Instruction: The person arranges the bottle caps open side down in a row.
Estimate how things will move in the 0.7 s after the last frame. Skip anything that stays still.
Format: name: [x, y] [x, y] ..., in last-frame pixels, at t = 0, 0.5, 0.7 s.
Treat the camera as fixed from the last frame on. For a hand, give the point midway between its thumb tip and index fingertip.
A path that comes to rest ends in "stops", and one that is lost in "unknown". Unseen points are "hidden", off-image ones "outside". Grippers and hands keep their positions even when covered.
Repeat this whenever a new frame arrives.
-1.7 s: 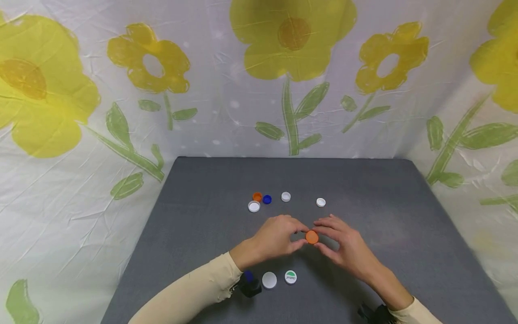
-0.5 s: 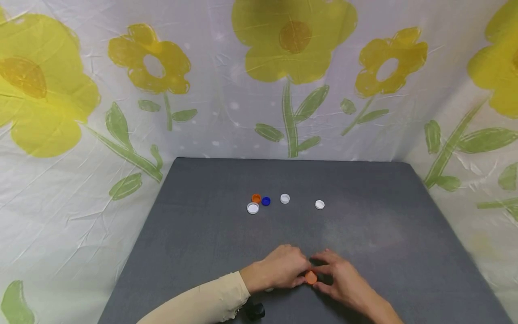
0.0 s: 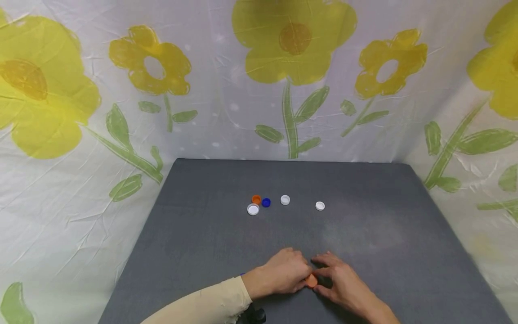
left hand: [300, 280] [292, 264] [283, 252]
right hand: [308, 280] [308, 261] [303, 248]

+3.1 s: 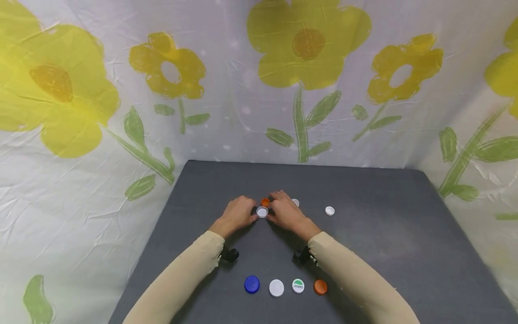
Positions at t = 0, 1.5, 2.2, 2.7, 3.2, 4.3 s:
translucent white bottle cap: [262, 212] [269, 218] [272, 232] [275, 233] [272, 224] [266, 231]
left hand: [252, 213] [260, 218] [263, 233] [267, 231] [264, 228] [257, 231]
right hand: [262, 213] [269, 219] [272, 233] [272, 234] [273, 227] [265, 232]

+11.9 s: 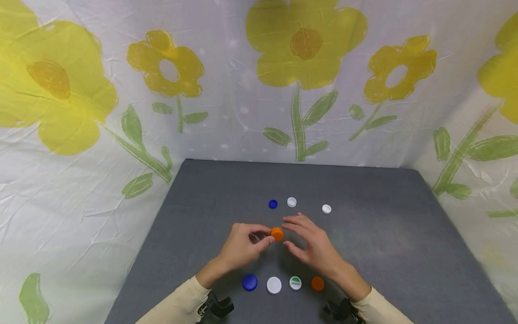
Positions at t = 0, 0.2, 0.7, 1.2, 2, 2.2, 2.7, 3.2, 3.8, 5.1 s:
orange bottle cap: [277, 234] [278, 236] [279, 237] [274, 241] [272, 252] stops
left hand: [269, 237] [270, 239] [269, 235] [267, 241] [261, 253] [261, 252] [259, 236] [262, 207] [264, 202] [268, 203]
right hand: [279, 234] [276, 236] [276, 237] [272, 241] [271, 252] [272, 252] [277, 237] [275, 207] [272, 203] [273, 203]

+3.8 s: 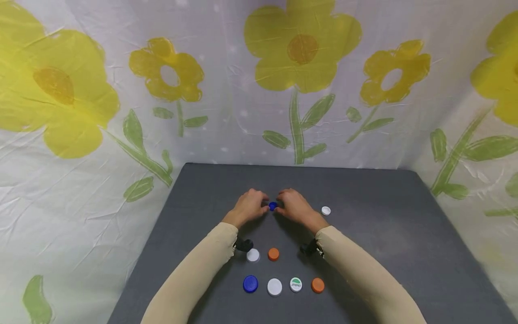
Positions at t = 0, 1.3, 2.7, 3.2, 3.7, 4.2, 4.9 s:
small blue bottle cap: [273, 206] [274, 205] [292, 235] [292, 239] [291, 236] [295, 235] [296, 247]
left hand: [264, 204] [268, 205] [282, 233] [286, 240] [285, 237] [286, 234] [287, 248]
right hand: [272, 205] [273, 205] [288, 235] [287, 238] [287, 235] [291, 234] [292, 246]

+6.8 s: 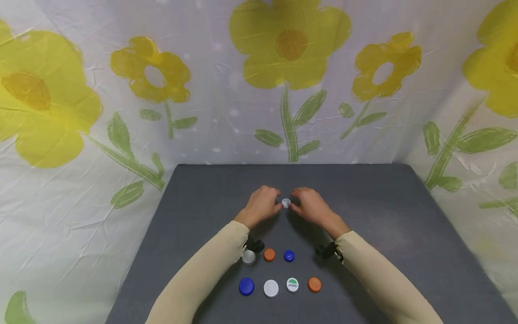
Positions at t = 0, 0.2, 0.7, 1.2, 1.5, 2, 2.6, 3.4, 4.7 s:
small white bottle cap: [286, 203] [286, 203] [286, 203] [286, 201] [287, 202] [287, 209] [286, 226] [291, 236] [301, 234]
left hand: [277, 201] [276, 200] [277, 204] [279, 201] [280, 201] [279, 208] [278, 226] [283, 236] [290, 234]
right hand: [286, 200] [285, 200] [285, 204] [285, 201] [285, 203] [285, 210] [283, 225] [286, 235] [298, 235]

